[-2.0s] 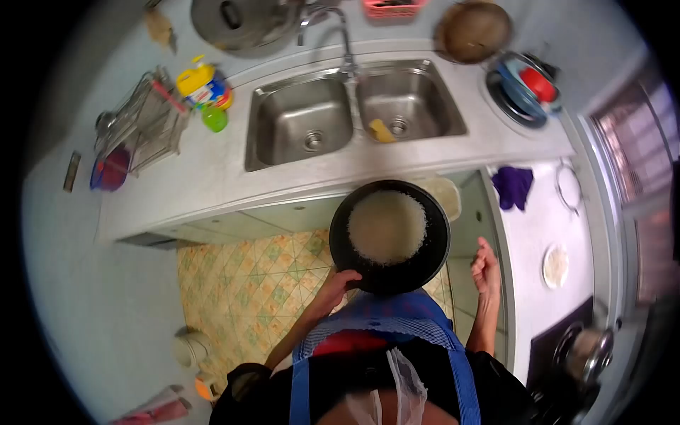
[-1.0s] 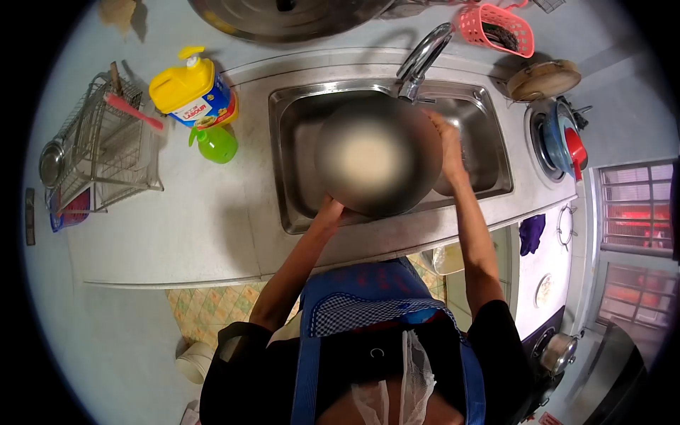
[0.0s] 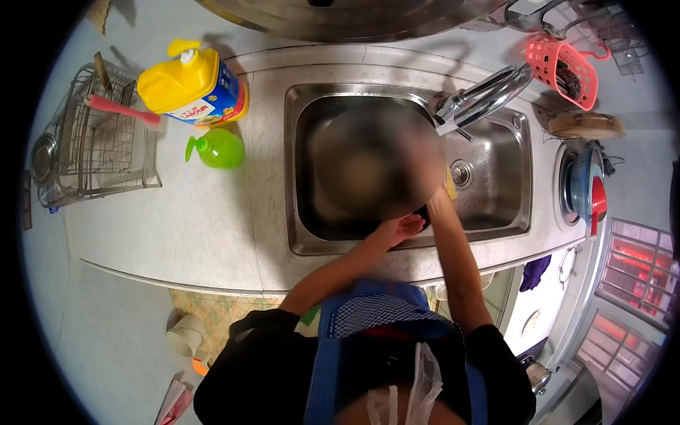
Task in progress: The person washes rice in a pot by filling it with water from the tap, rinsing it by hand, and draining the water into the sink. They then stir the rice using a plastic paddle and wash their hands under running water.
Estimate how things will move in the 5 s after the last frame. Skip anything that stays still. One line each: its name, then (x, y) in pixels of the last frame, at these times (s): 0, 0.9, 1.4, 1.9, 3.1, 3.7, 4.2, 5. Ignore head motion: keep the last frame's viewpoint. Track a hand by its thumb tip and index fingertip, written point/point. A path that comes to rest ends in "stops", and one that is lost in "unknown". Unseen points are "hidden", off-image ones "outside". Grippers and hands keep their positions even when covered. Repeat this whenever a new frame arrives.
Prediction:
left hand: (409, 210)/(415, 214) (371, 139)/(379, 143) (335, 192)/(328, 175) (338, 194)/(334, 179) (338, 193)/(332, 177) (342, 192)/(337, 177) (339, 194)/(332, 181) (389, 130)/(406, 142)
right hand: (413, 135)/(410, 129) (380, 140)/(370, 143) (354, 193)/(354, 188) (345, 187)/(347, 179) (350, 175)/(350, 163) (363, 177)/(366, 167) (370, 181)/(370, 177) (399, 147)/(396, 154)

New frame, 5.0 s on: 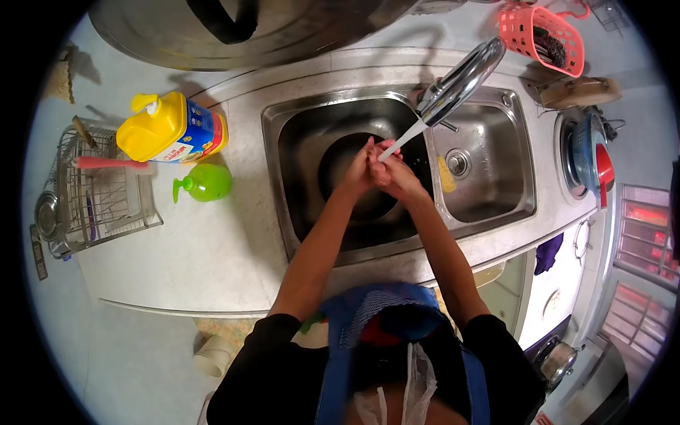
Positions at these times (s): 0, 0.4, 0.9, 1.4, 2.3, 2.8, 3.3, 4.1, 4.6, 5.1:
chrome faucet lever: (448, 125) (448, 125) (448, 125) (445, 121) (462, 117) (462, 117) (462, 117) (462, 117) (462, 117) hidden
left hand: (367, 136)/(387, 145) (343, 151)/(357, 148) (331, 162)/(328, 160) (341, 177)/(334, 170) (352, 179)/(356, 166) (345, 173)/(351, 174) (337, 175)/(354, 179) (352, 156)/(348, 153) (343, 172)/(351, 177) (346, 174)/(364, 176)
right hand: (379, 153)/(377, 161) (346, 162)/(348, 145) (433, 139)/(431, 136) (455, 122)/(450, 123) (357, 174)/(353, 169) (348, 180)/(346, 174) (347, 172)/(344, 165) (352, 169)/(354, 163) (342, 181)/(341, 181) (352, 172)/(351, 165)

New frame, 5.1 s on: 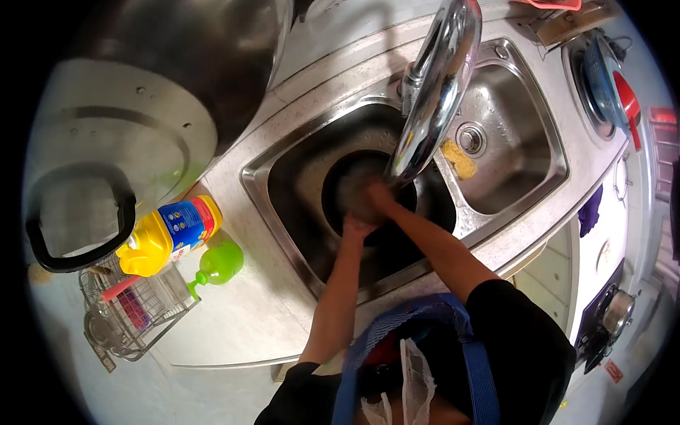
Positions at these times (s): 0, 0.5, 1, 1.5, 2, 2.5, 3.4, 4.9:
left hand: (352, 200)/(372, 194) (346, 191)/(359, 183) (368, 189)/(368, 186) (347, 199)/(366, 193) (349, 200)/(359, 197) (361, 179)/(353, 173) (354, 202)/(367, 199) (384, 188)/(379, 178)
right hand: (359, 191)/(356, 184) (346, 188)/(346, 185) (375, 211)/(371, 194) (343, 189)/(341, 182) (346, 212)/(347, 204) (370, 189)/(367, 181) (363, 190)/(360, 186) (384, 208)/(383, 201)

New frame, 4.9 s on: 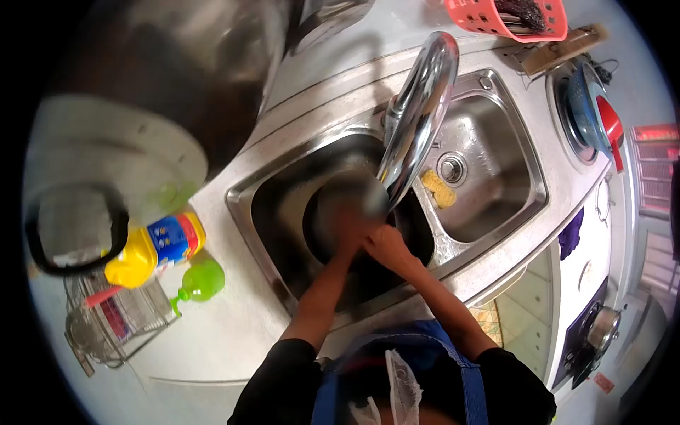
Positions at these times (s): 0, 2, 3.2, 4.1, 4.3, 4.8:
black rice pot: (350, 220) (350, 220) (349, 223) (348, 243) (346, 244) (325, 251)
left hand: (365, 216)/(360, 206) (329, 223)/(334, 220) (344, 252)/(348, 244) (337, 300)/(300, 276) (329, 305)/(291, 281) (311, 316)/(273, 289)
right hand: (363, 236)/(362, 229) (310, 221)/(326, 226) (391, 221)/(401, 204) (405, 273)/(406, 278) (396, 262)/(398, 271) (375, 259)/(365, 256)

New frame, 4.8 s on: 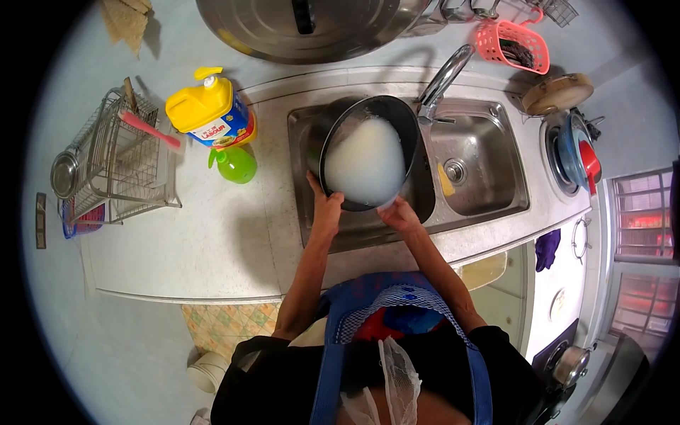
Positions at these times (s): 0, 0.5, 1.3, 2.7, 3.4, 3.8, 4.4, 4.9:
black rice pot: (369, 152) (362, 149) (371, 147) (378, 144) (371, 145) (370, 145) (365, 174) (365, 178)
left hand: (340, 196)/(311, 175) (333, 192)/(307, 170) (338, 193)/(310, 161) (340, 193)/(310, 151) (337, 195)/(306, 156) (336, 195)/(305, 157) (355, 206)/(357, 201) (352, 205)/(353, 200)
right hand: (391, 191)/(384, 187) (388, 187)/(379, 182) (390, 183)/(380, 180) (388, 181)/(380, 179) (381, 182)/(382, 188) (381, 181)/(383, 189) (446, 128)/(451, 124) (401, 138)/(394, 139)

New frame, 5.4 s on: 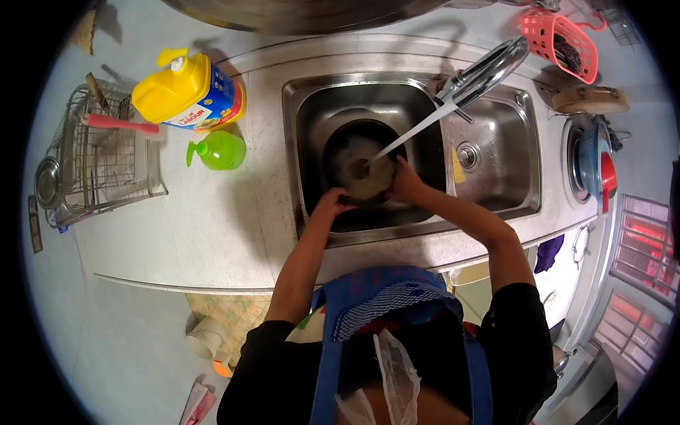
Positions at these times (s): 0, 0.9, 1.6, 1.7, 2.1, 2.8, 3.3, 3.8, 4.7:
left hand: (347, 194)/(349, 187) (344, 196)/(331, 184) (344, 196)/(336, 188) (345, 196)/(337, 188) (334, 194)/(330, 183) (341, 194)/(334, 189) (344, 171)/(339, 166) (390, 176)/(386, 171) (371, 197)/(368, 191)
right hand: (384, 190)/(383, 176) (368, 179)/(368, 174) (378, 168)/(377, 156) (381, 172)/(377, 160) (369, 148)/(361, 146) (362, 171)/(366, 164) (368, 139)/(368, 144) (462, 127)/(462, 125) (471, 118)/(466, 126)

